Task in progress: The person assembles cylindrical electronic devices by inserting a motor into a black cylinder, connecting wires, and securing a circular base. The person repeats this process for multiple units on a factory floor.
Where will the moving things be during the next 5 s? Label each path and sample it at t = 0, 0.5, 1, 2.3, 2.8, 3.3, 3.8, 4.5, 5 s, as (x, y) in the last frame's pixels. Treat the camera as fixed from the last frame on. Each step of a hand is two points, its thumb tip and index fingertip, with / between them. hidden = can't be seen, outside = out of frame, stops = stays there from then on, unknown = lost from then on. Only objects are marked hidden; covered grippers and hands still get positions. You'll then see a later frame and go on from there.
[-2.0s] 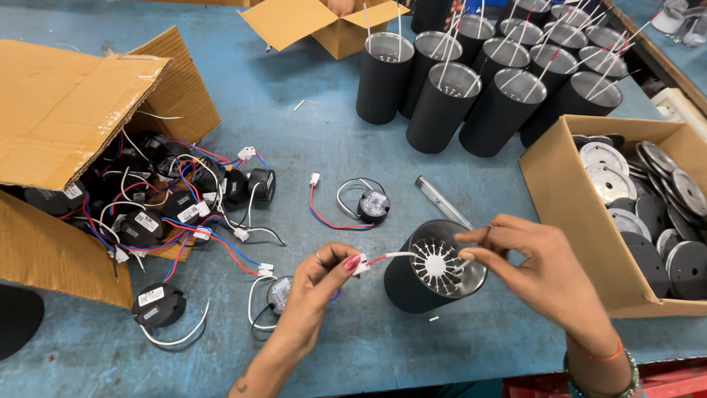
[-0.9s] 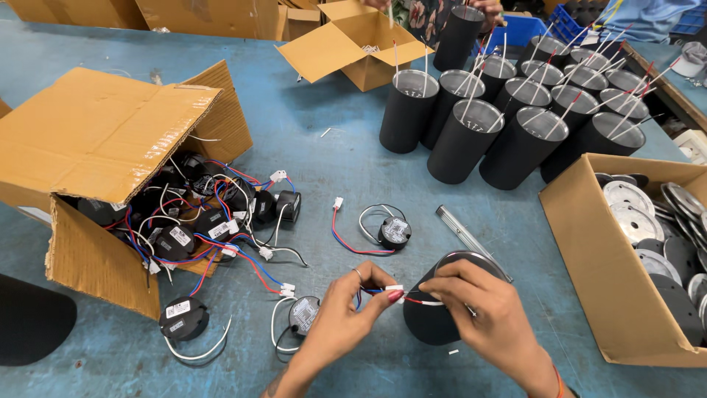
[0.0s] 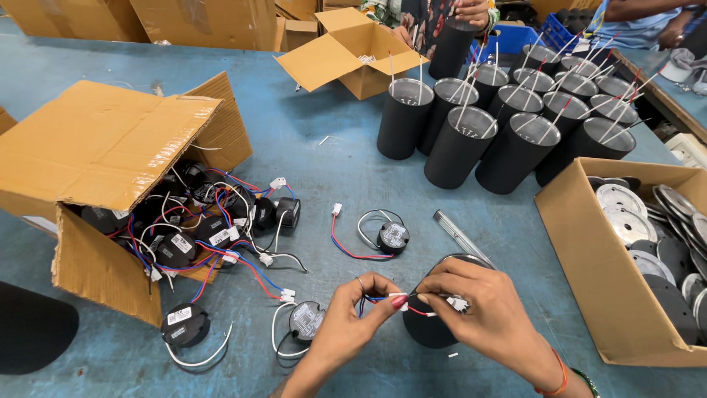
black cylindrical housing: (433, 315) (433, 315) (433, 315) (433, 315) (433, 315) (433, 315) (508, 323) (485, 326) (466, 332)
round black motor with wires: (308, 321) (308, 321) (308, 321) (324, 320) (461, 368) (548, 348) (568, 316) (522, 291) (514, 257)
left hand: (400, 301)/(397, 301) (398, 297)/(407, 303) (397, 294)/(402, 303) (330, 340)/(335, 291) outside/(429, 292) (486, 349)/(475, 313) (470, 288)/(452, 283) (440, 269)/(442, 243) (422, 311)/(424, 297)
right hand: (424, 301)/(423, 291) (423, 303)/(422, 293) (419, 305)/(416, 294) (486, 281)/(494, 277) (478, 395)/(464, 332) (579, 380)/(530, 312) (604, 320)/(564, 266) (534, 288)/(515, 258) (517, 255)/(501, 227)

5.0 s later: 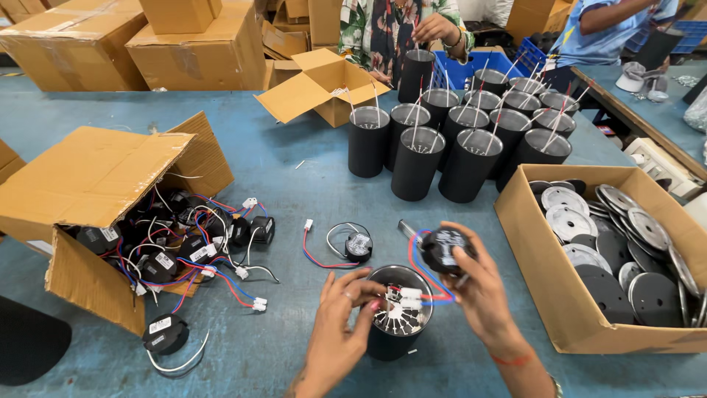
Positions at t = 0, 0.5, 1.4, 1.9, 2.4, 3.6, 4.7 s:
round black motor with wires: (447, 251) (486, 263) (505, 130) (520, 292) (430, 282) (402, 313) (408, 311)
left hand: (375, 307)/(377, 294) (402, 318)/(404, 291) (423, 302)/(423, 295) (426, 300)/(400, 256) (397, 283)/(395, 272) (399, 275)/(393, 266) (381, 295)/(381, 283)
right hand: (455, 251)/(445, 228) (500, 267)/(494, 241) (480, 150)/(541, 119) (532, 288)/(523, 280) (430, 270)/(450, 287) (419, 311)/(412, 300) (427, 298)/(418, 289)

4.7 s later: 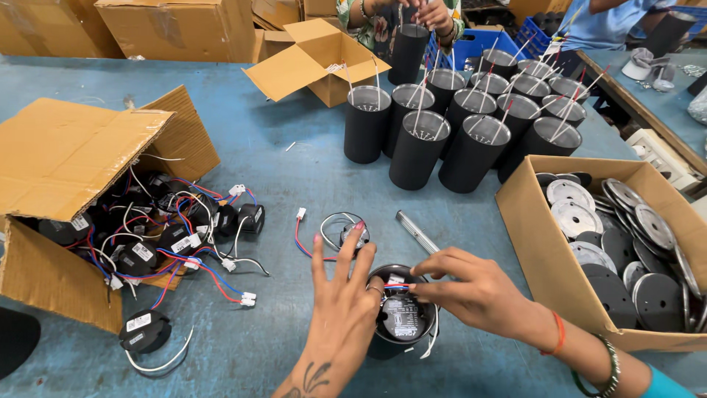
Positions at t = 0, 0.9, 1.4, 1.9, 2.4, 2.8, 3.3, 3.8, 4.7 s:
black cylindrical housing: (398, 315) (400, 313) (400, 307) (391, 302) stops
black and silver circular base plate: hidden hidden hidden (632, 309) (599, 288) (627, 307) (484, 345) (458, 342) (458, 342)
left hand: (374, 295)/(374, 282) (400, 307)/(383, 282) (437, 352)/(380, 276) (423, 337)/(409, 286) (425, 364)/(422, 339) (436, 364)/(424, 360) (465, 355)/(457, 345) (446, 328)/(441, 319) (446, 329)/(437, 312)
right hand: (423, 300)/(414, 290) (425, 271)/(411, 255) (609, 235)/(611, 227) (591, 267)/(598, 243) (592, 308)/(603, 276) (612, 305)/(635, 292) (478, 330)/(493, 318) (453, 326)/(449, 296) (456, 322)/(449, 306)

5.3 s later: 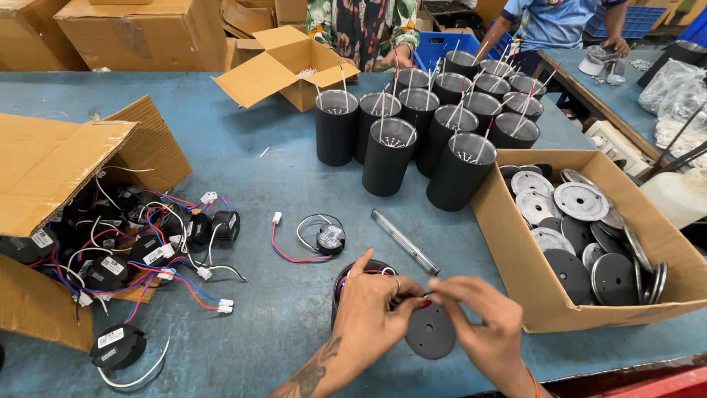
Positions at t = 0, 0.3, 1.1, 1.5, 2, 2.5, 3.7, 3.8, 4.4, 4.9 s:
black and silver circular base plate: (431, 331) (429, 331) (446, 291) (437, 289) (432, 287) (429, 285) (413, 296) (404, 301) (389, 290) (385, 297)
left hand: (420, 299)/(419, 295) (419, 290)/(420, 290) (413, 300)/(419, 296) (407, 288)/(410, 295) (406, 287)/(409, 292) (406, 290)/(410, 294) (390, 315)/(397, 280) (388, 307)/(392, 277) (387, 323)/(398, 298) (367, 284)/(371, 271)
right hand: (445, 298)/(444, 283) (424, 359)/(423, 305) (485, 286)/(437, 262) (471, 297)/(434, 259) (463, 300)/(433, 250) (461, 293)/(430, 251) (401, 340)/(453, 242) (393, 350)/(447, 241) (378, 324)/(461, 247) (379, 339)/(402, 225)

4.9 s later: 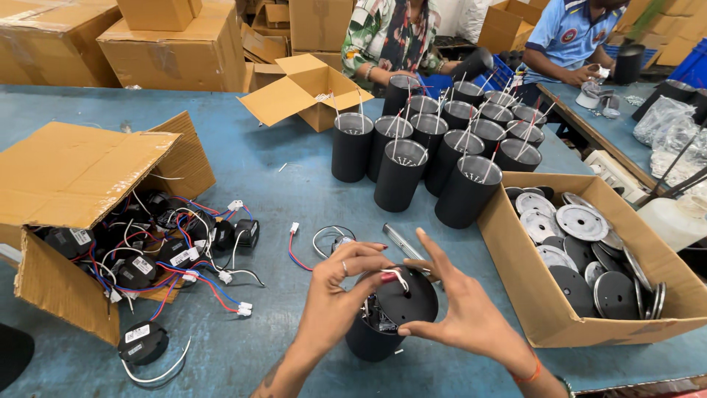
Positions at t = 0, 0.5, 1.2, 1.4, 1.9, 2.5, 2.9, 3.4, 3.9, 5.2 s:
black cylindrical housing: (379, 326) (374, 322) (370, 322) (365, 320) (371, 319) (372, 319) (372, 321) (369, 320) (371, 320) (373, 315)
black and silver circular base plate: (407, 296) (401, 295) (370, 299) (368, 298) (376, 296) (378, 297) (375, 299) (381, 299) stops
left hand: (391, 281)/(395, 270) (396, 362)/(358, 274) (390, 355)/(350, 274) stops
right hand: (399, 336)/(423, 230) (406, 335)/(379, 271) (385, 340)/(344, 282) (370, 333)/(351, 274) (412, 331)/(345, 282) (407, 333)/(350, 278) (399, 336)/(343, 288) (374, 327)/(392, 273) (400, 335)/(352, 281) (388, 337)/(370, 268)

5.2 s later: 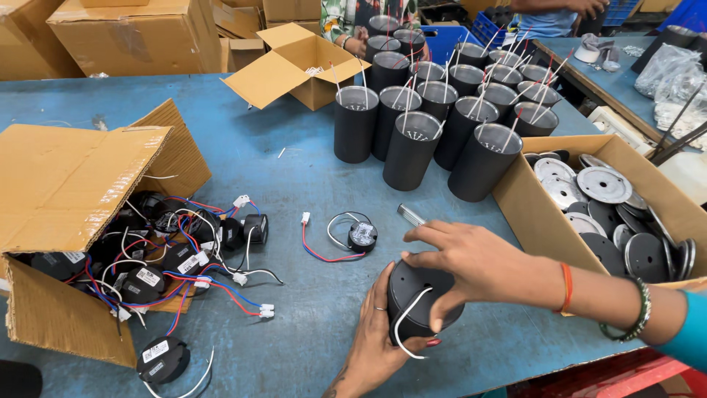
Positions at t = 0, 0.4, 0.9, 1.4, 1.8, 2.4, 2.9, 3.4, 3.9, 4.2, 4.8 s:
black cylindrical housing: (418, 306) (420, 306) (422, 308) (427, 304) (427, 314) (428, 319) (437, 296) stops
black and silver circular base plate: (426, 291) (430, 288) (427, 292) (430, 291) (428, 303) (429, 309) (442, 281) (440, 287) stops
left hand: (433, 345)/(387, 264) (389, 291)/(395, 261) (410, 262)/(411, 259) (413, 255)/(416, 253) (415, 265)/(421, 264) (415, 280)/(420, 272) (406, 264)/(402, 248) (438, 257)/(441, 255) (428, 248)/(428, 258) (424, 260)/(431, 258) (434, 252)/(426, 258)
right hand: (440, 329)/(407, 258) (444, 313)/(445, 266) (439, 335)/(439, 308) (446, 331)/(442, 316) (438, 348)/(437, 330) (440, 356)/(435, 332) (476, 305)/(477, 266) (452, 332)/(454, 304) (451, 331)/(449, 309) (452, 331)/(468, 290) (446, 355)/(453, 313)

